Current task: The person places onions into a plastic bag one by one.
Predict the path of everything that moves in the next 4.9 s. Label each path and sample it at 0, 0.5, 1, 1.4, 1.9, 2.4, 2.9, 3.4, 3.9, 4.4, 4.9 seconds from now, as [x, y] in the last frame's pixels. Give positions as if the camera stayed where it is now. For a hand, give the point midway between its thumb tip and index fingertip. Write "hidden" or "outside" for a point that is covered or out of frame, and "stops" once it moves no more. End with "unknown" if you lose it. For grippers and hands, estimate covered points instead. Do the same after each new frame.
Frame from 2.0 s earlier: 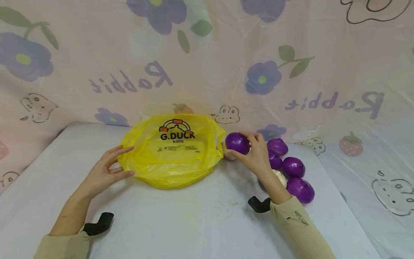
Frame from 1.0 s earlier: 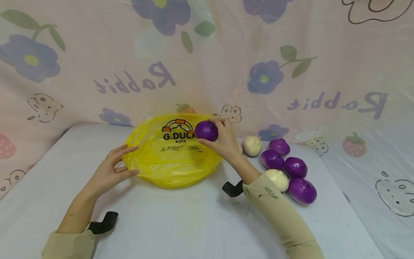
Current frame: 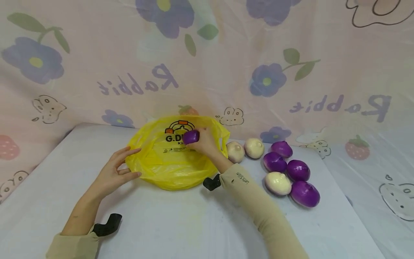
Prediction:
pinkish white onion: [235, 152] [235, 152] [235, 152] [235, 152] [235, 152] [235, 152] [237, 151] [240, 144] [237, 125] [208, 133] [196, 146]
right hand: [191, 138] [190, 142] [203, 131] [216, 130] [228, 134] [235, 142] [235, 147] [240, 140] [236, 121] [206, 129] [193, 144]

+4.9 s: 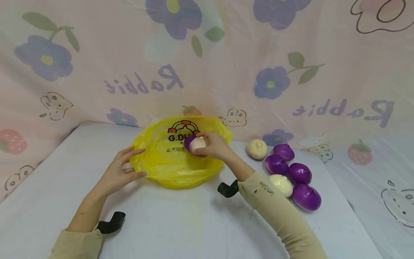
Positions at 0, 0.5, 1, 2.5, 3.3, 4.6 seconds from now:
pinkish white onion: [199, 146] [196, 158] [197, 161] stops
white onion: [257, 149] [257, 149] [257, 149] [256, 146] [251, 135] [196, 131]
right hand: [196, 144] [193, 157] [195, 151] [257, 141] [255, 132] [196, 127]

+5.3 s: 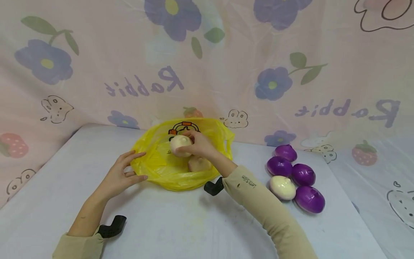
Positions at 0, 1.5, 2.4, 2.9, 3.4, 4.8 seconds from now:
white onion: [181, 145] [177, 159] stops
right hand: [180, 143] [190, 148] [225, 150] [239, 155] [256, 159] [277, 161]

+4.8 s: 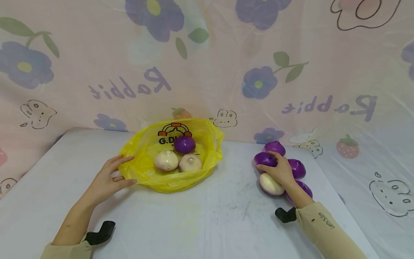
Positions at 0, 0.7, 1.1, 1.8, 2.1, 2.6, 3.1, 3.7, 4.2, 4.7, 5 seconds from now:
purple onion: [265, 161] [261, 142] [248, 138] [222, 136] [213, 136] [200, 142] [199, 146] [195, 151] stops
right hand: [267, 158] [263, 139] [249, 136] [224, 134] [213, 135] [199, 141] [198, 146] [194, 147] [200, 145] [222, 150] [231, 154]

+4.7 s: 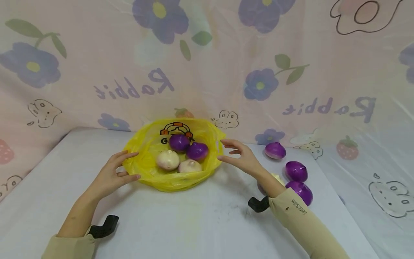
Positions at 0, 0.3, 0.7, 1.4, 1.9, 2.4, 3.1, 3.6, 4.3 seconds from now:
white onion: [272, 183] [272, 183] [272, 183] [272, 183] [272, 183] [275, 184] [274, 183] [264, 174] [248, 163]
right hand: [223, 150] [232, 154] [243, 157] [260, 165] [266, 173] [263, 179] [266, 180] [257, 174] [242, 161]

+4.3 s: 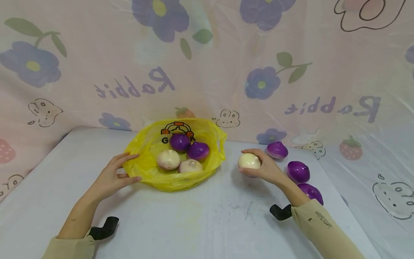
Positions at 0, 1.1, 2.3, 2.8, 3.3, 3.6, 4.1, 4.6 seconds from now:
white onion: [249, 163] [216, 147] [189, 145] [185, 148] [184, 150] [178, 153] [174, 156] [175, 157]
right hand: [243, 161] [210, 145] [185, 144] [182, 147] [185, 148] [178, 151] [178, 155] [183, 149]

